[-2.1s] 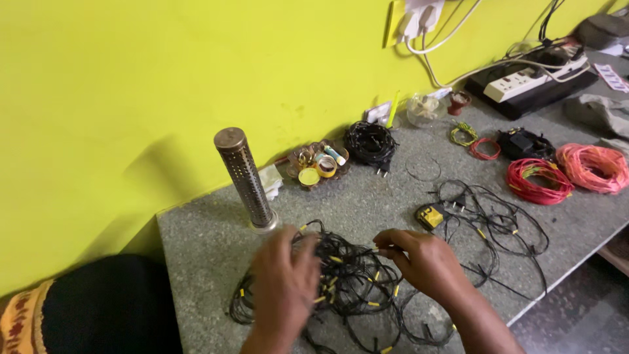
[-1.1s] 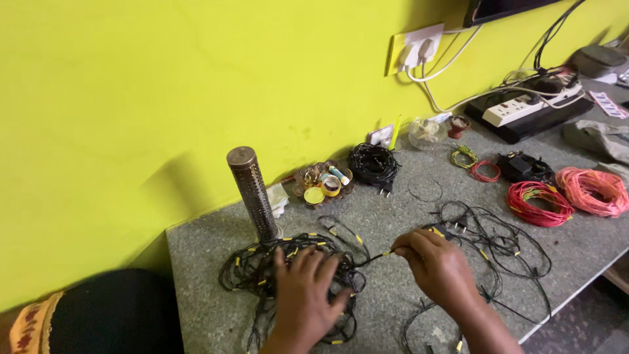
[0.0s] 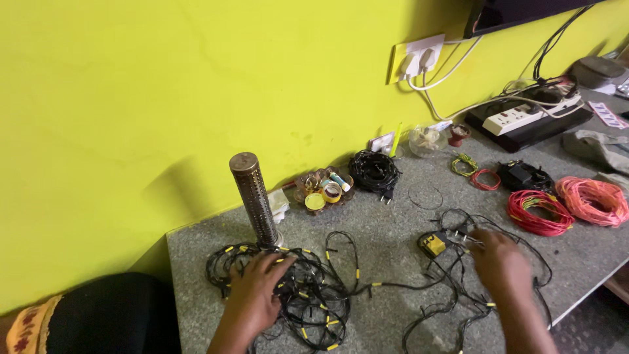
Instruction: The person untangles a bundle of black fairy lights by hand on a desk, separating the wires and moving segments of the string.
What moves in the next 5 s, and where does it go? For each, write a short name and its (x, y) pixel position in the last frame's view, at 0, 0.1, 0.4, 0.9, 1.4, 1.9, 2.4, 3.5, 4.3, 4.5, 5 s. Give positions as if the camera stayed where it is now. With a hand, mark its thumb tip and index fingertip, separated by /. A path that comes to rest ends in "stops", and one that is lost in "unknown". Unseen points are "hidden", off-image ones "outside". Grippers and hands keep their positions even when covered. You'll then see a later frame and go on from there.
tangled black fairy lights with yellow bulbs: (290, 290) (292, 291) (286, 289) (288, 293) (295, 275) (305, 272) (302, 278) (308, 285) (295, 274) (293, 281) (296, 286)
left hand: (277, 304)/(292, 254) (284, 303)/(300, 256) (310, 313)/(320, 272) (300, 304)/(298, 251) (264, 288)/(267, 243) (289, 294)/(286, 245) (322, 279)/(332, 263) (330, 270)/(316, 238) (235, 247)/(236, 245) (249, 256)/(248, 249) (377, 274)/(373, 236)
right hand: (468, 242)/(473, 233) (449, 246)/(453, 234) (367, 295)/(367, 278) (360, 306)/(362, 297) (415, 248)/(421, 246) (428, 246)/(433, 240) (456, 235)/(460, 231) (425, 253)/(432, 248) (448, 256)/(449, 252) (444, 252)/(446, 247) (433, 256)/(430, 257)

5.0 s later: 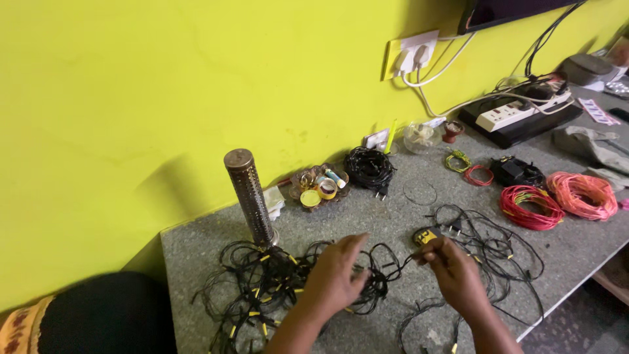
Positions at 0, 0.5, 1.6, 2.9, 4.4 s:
left hand: (372, 272)/(368, 234) (340, 265)/(339, 255) (329, 271)/(328, 260) (366, 291)/(362, 280) (344, 274)/(344, 267)
right hand: (428, 254)/(425, 254) (447, 247)/(446, 246) (382, 283)/(381, 260) (429, 246)/(412, 243) (377, 285)/(376, 272)

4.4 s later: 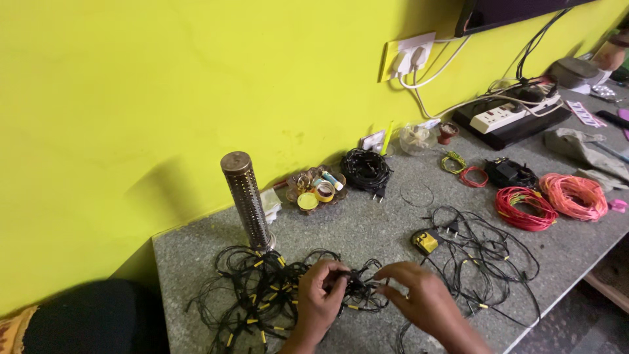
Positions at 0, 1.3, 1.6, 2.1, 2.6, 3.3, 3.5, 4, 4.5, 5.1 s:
left hand: (345, 278)/(345, 271) (320, 290)/(320, 282) (363, 288)/(346, 271) (354, 285)/(349, 276) (357, 286)/(354, 279) (352, 281)/(348, 272) (352, 279)/(345, 265) (380, 301)/(362, 266) (322, 262)/(326, 256) (343, 273)/(327, 256)
right hand: (379, 289)/(378, 276) (406, 261)/(408, 260) (395, 267)/(385, 268) (387, 274)/(384, 266) (368, 289)/(374, 269) (374, 281)/(369, 273) (378, 277)/(374, 273) (396, 259)/(390, 259) (385, 271)/(384, 269) (375, 277)/(372, 278)

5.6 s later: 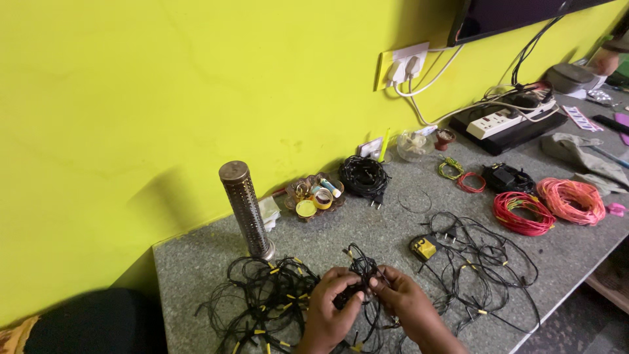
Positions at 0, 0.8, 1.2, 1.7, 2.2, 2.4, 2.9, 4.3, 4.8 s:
left hand: (360, 295)/(357, 285) (340, 283)/(342, 259) (341, 287)/(341, 265) (336, 284)/(337, 278) (352, 290)/(338, 255) (361, 298)/(348, 257) (348, 286)/(349, 273) (345, 284)/(348, 277) (350, 283)/(356, 277)
right hand: (371, 281)/(370, 285) (370, 296)/(373, 282) (373, 282)/(382, 267) (380, 291)/(385, 272) (379, 302)/(378, 297) (371, 297)/(378, 290) (382, 286)/(388, 283) (362, 303)/(372, 301) (366, 301)/(376, 291)

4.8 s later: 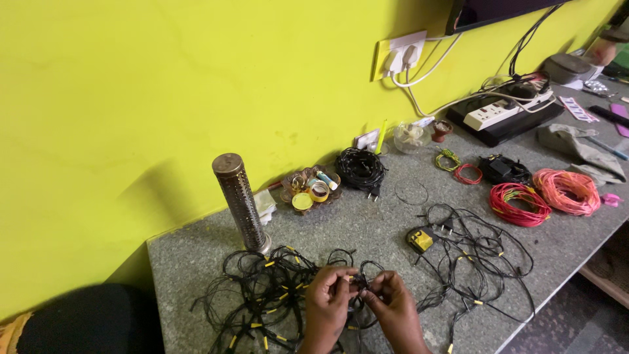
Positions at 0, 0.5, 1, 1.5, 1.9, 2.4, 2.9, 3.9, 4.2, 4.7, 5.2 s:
left hand: (347, 276)/(353, 270) (355, 285)/(356, 277) (358, 290)/(356, 283) (358, 289)/(361, 283) (353, 280)/(352, 279) (354, 279)/(352, 278) (357, 286)/(357, 290) (356, 285)/(354, 274) (349, 277)/(345, 270) (347, 287)/(356, 278) (346, 282)/(352, 278)
right hand: (364, 294)/(374, 283) (367, 293)/(375, 281) (371, 293)/(375, 276) (379, 286)/(377, 276) (408, 264)/(402, 264) (407, 261)/(401, 275) (398, 280)/(387, 272) (467, 245)/(459, 247) (475, 249)/(468, 260) (372, 278)/(361, 270) (385, 255)/(384, 250)

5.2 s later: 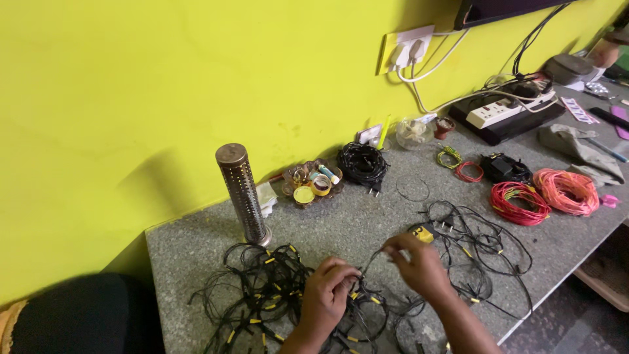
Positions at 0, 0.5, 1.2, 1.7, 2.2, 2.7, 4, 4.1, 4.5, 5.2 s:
right hand: (386, 251)/(386, 245) (394, 253)/(396, 250) (478, 236)/(483, 237) (369, 276)/(366, 270) (439, 234)/(441, 232) (429, 248)/(424, 231) (475, 238)/(477, 235) (447, 240)/(450, 228) (359, 311)/(372, 288) (412, 259)/(400, 258)

